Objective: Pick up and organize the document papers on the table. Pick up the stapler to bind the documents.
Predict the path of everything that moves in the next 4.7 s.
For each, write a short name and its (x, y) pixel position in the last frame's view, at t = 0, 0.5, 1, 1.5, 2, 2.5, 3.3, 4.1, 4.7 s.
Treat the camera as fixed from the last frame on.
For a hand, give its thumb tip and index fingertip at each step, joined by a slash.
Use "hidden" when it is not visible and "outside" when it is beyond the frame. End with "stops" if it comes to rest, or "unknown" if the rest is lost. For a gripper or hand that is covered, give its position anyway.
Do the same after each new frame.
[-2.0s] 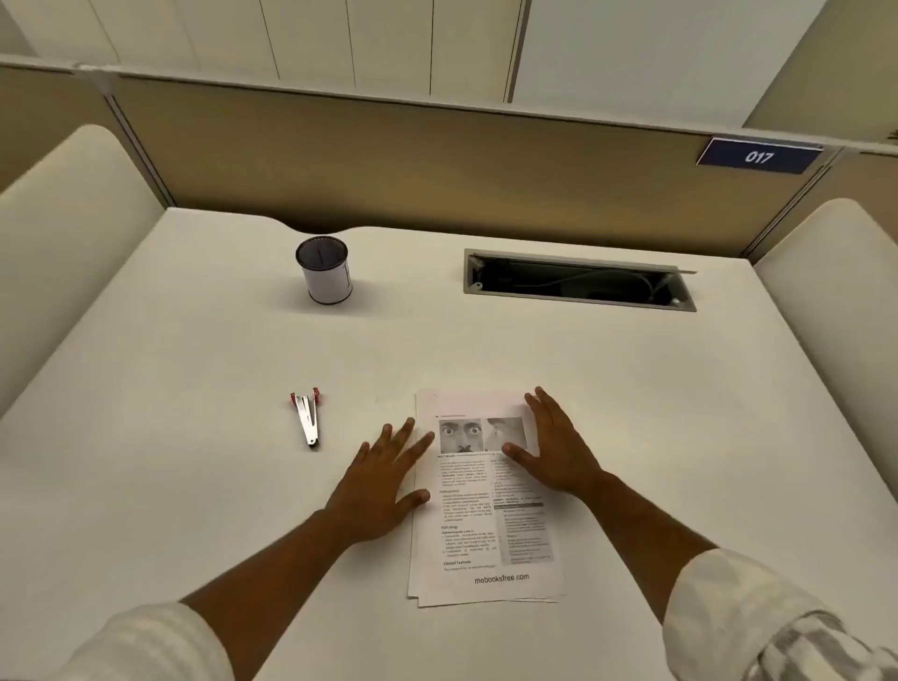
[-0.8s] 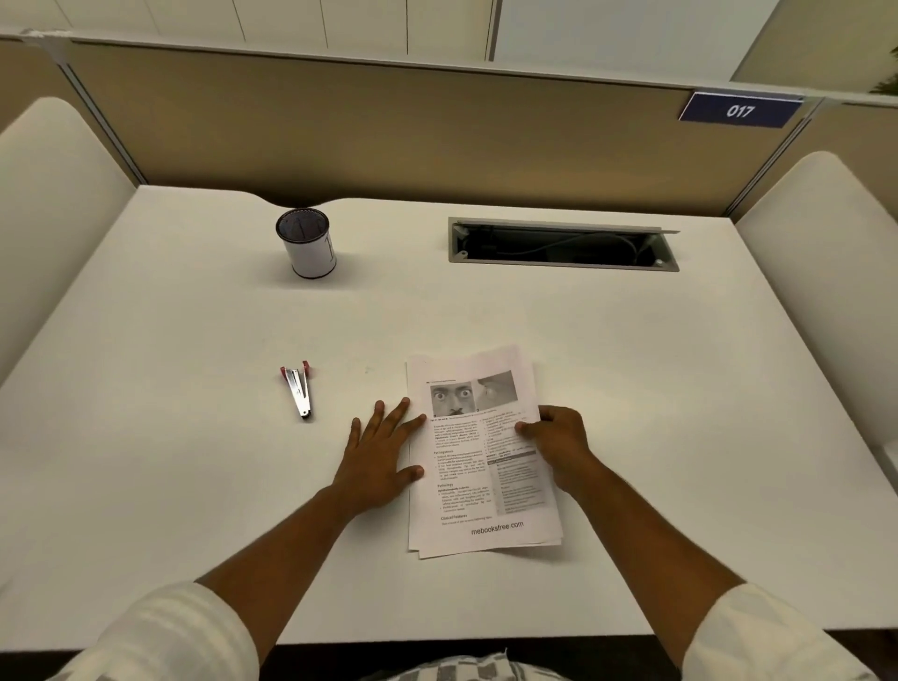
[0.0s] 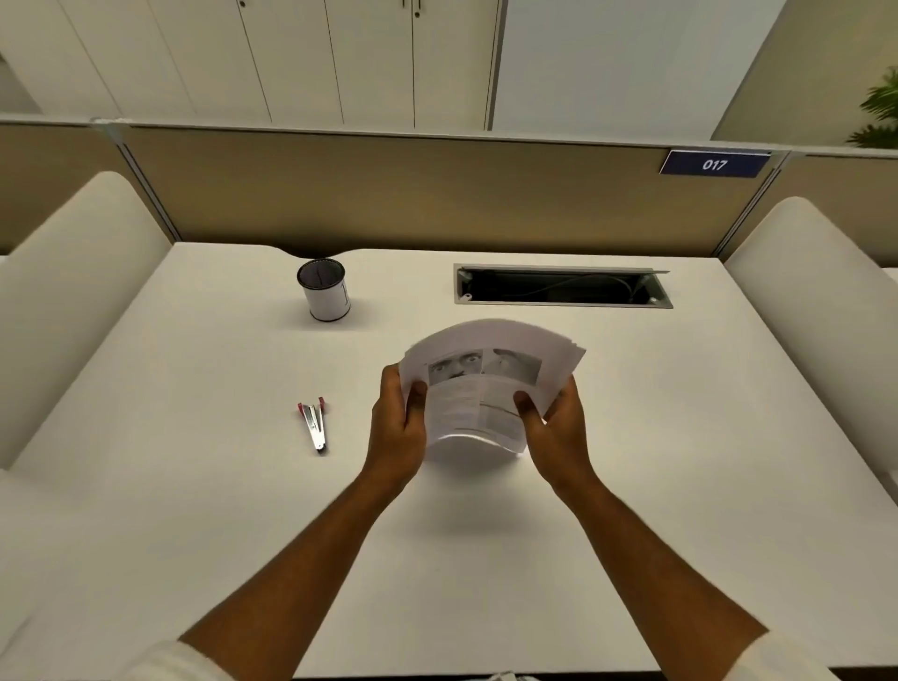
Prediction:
stack of printed papers: (480, 389) (475, 394) (458, 409) (462, 448) (488, 426) (458, 464) (474, 521) (471, 535) (438, 521)
left hand: (419, 379)/(422, 364) (413, 387)/(418, 378) (400, 387)/(400, 378) (405, 404)/(407, 395) (481, 427)/(486, 405) (439, 379)/(432, 370) (395, 448)/(403, 448) (411, 465)/(396, 469) (383, 466)/(370, 473)
right hand: (516, 394)/(537, 365) (524, 394)/(526, 384) (520, 409)/(525, 395) (519, 445)/(524, 429) (464, 392)/(472, 377) (476, 404)/(476, 398) (509, 471)/(515, 459) (413, 425)/(408, 412) (336, 418)/(305, 419)

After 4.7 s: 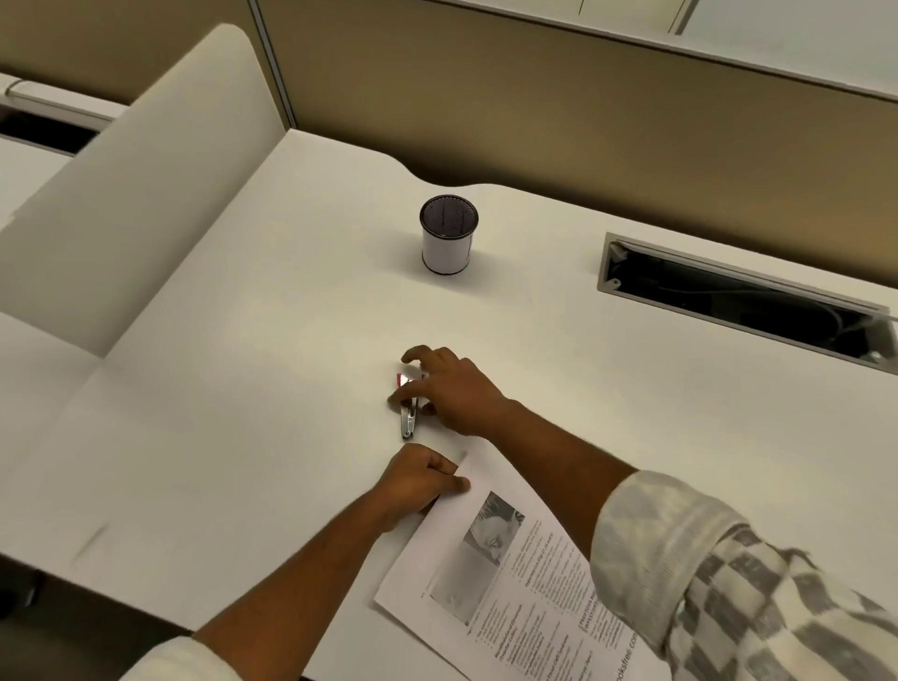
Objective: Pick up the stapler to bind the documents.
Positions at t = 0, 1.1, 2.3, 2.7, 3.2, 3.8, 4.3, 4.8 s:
stack of printed papers: (526, 583) (566, 645) (570, 647) (565, 652) (567, 650) (569, 654) (568, 658) (560, 659)
small silver and red stapler: (408, 406) (560, 529) (561, 524) stops
left hand: (472, 484)/(457, 491) (519, 493)/(523, 495) (517, 491)/(519, 492) (519, 493)/(519, 492) (518, 493)/(519, 493) (518, 495)/(522, 497) (519, 497)/(521, 500) (520, 498)/(520, 505)
right hand: (429, 405)/(396, 397) (558, 518)/(548, 519) (538, 522)/(553, 505) (538, 515)/(549, 498) (552, 512)/(546, 496) stops

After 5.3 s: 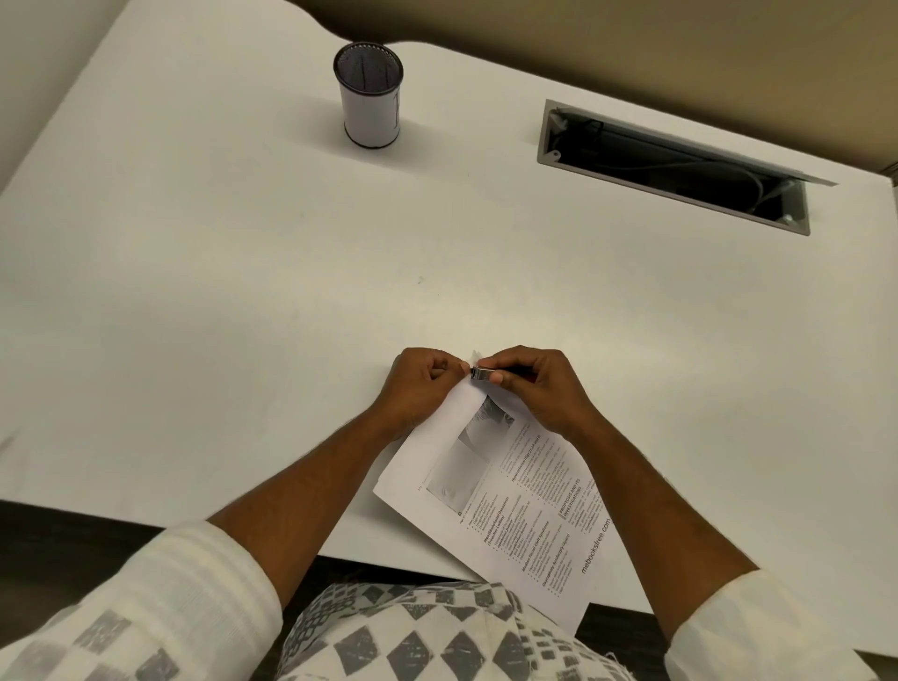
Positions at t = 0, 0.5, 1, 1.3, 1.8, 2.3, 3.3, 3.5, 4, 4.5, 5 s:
small silver and red stapler: (498, 374) (499, 381) (502, 383) (501, 386) (503, 396) (510, 383) (505, 378) stops
left hand: (465, 366)/(469, 371) (471, 361)/(468, 380) (471, 362)/(465, 382) (471, 363)/(465, 383) (469, 356)/(453, 386) (478, 362)/(476, 372) stops
right hand: (492, 376)/(485, 363) (492, 385)/(485, 367) (495, 386)/(489, 371) (495, 383)/(490, 369) (505, 391)/(490, 378) (506, 378)/(502, 364) stops

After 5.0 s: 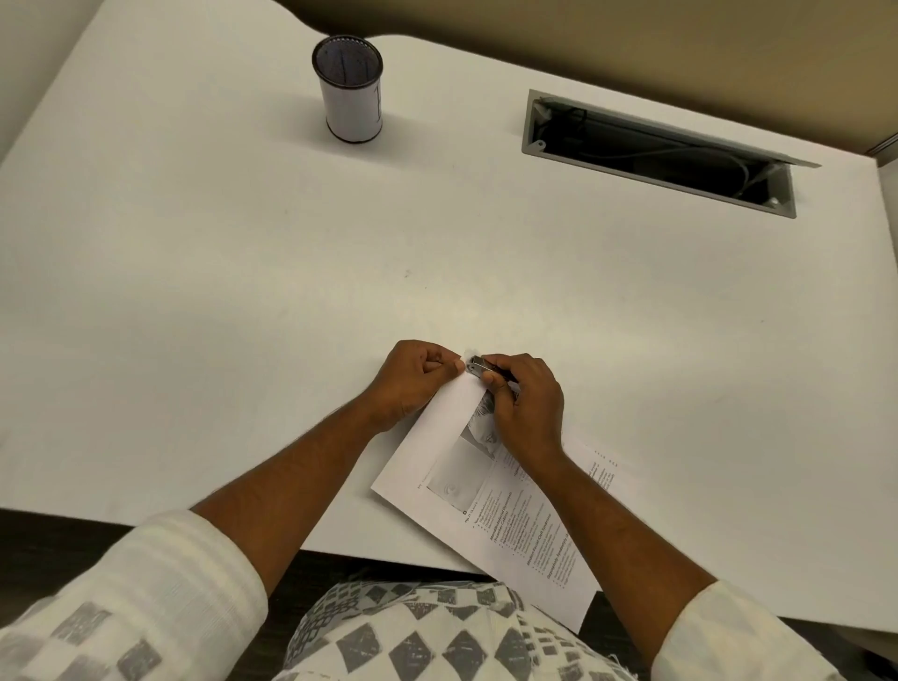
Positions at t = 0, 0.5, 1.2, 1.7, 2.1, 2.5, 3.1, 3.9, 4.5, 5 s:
stack of printed papers: (505, 491) (502, 496) (505, 493) (503, 493) (500, 492) (498, 492) (496, 493) (498, 489) (552, 386) (579, 265)
small silver and red stapler: (491, 371) (505, 355) (496, 378) (497, 376) (496, 374) (494, 373) (495, 375) (524, 371) (584, 309) (575, 366)
left hand: (463, 363)/(463, 370) (465, 376)/(462, 379) (464, 365)/(465, 373) (467, 369)/(466, 375) (466, 371)/(463, 371) (465, 372)/(464, 374) (473, 384)/(460, 381) (476, 375)/(470, 370) (505, 289)/(509, 295) (520, 280)/(548, 274)
right hand: (492, 369)/(490, 361) (498, 349)/(497, 342) (492, 376)/(493, 365) (492, 371)/(488, 362) (486, 369)/(486, 361) (486, 366)/(483, 365) (489, 366)/(487, 366) (495, 375)/(515, 357) (586, 303)/(579, 300) (600, 320)/(579, 319)

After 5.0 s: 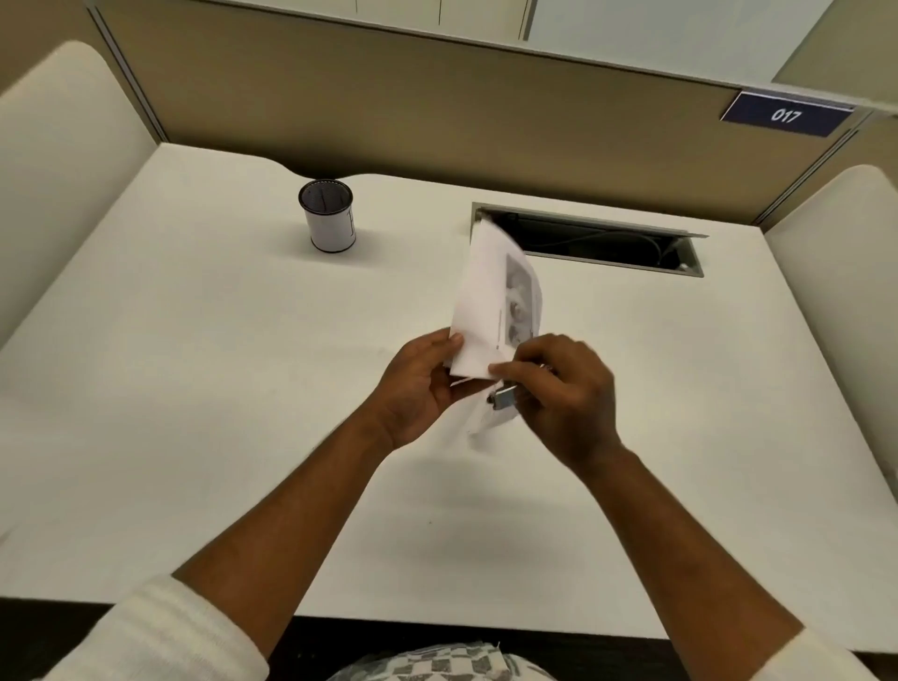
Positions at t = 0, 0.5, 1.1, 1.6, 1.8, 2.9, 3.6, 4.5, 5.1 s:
stack of printed papers: (500, 320) (456, 374) (462, 379) (515, 415) (516, 424) (519, 426) (525, 419) (533, 426) (535, 426)
small silver and red stapler: (507, 397) (510, 438) (516, 450) (473, 448) (461, 455) (458, 458) (467, 445) (466, 437) (466, 437)
left hand: (459, 337)/(482, 331) (386, 411)/(402, 406) (366, 425)/(376, 405) (422, 440)/(429, 438) (425, 445)/(424, 455) (432, 450)/(436, 451) (438, 447)/(438, 440) (445, 447)/(449, 452) (443, 450)/(445, 450)
right hand: (518, 358)/(505, 360) (528, 436)/(517, 420) (502, 455)/(518, 442) (474, 454)/(468, 439) (463, 462)/(457, 445) (456, 463)/(456, 448) (464, 449)/(463, 436) (450, 438)/(465, 458) (454, 441)/(461, 462)

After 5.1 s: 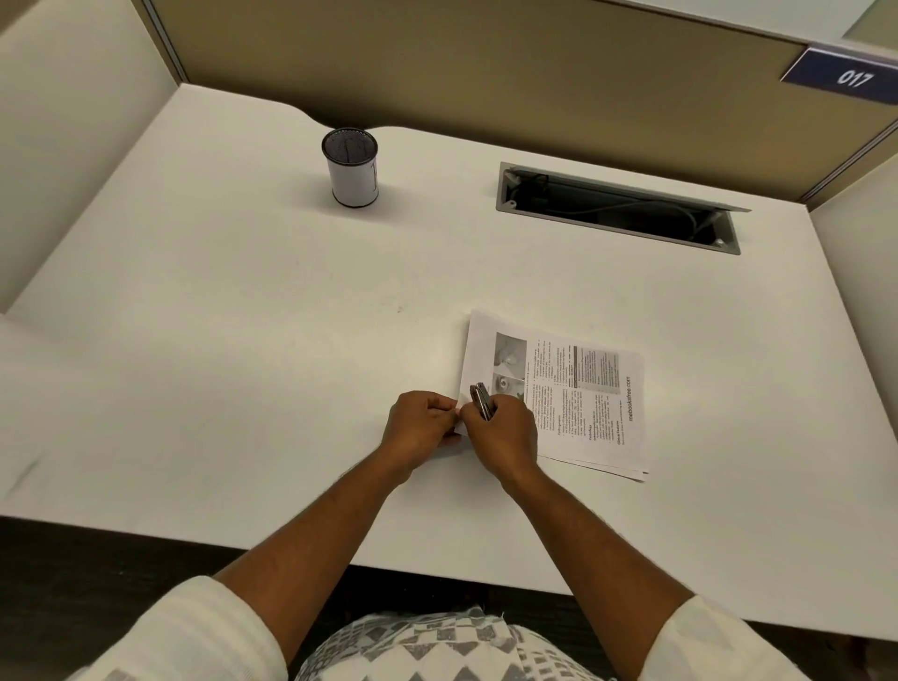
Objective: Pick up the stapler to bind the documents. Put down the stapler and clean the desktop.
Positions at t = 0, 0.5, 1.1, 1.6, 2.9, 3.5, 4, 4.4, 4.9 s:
small silver and red stapler: (483, 402) (483, 405) (482, 389) (430, 315) (339, 359) (344, 362) stops
left hand: (458, 414)/(460, 414) (458, 414)/(460, 412) (450, 416)/(447, 416) (450, 430)/(446, 430) (426, 413)/(430, 420) (321, 357)/(321, 343) (317, 342)/(307, 307) stops
right hand: (469, 406)/(476, 426) (475, 415)/(475, 427) (470, 406)/(477, 410) (418, 327)/(433, 336) (356, 328)/(368, 322) (408, 345)/(402, 338) (403, 336)/(399, 333) (406, 343)/(406, 347) (421, 321)/(408, 326)

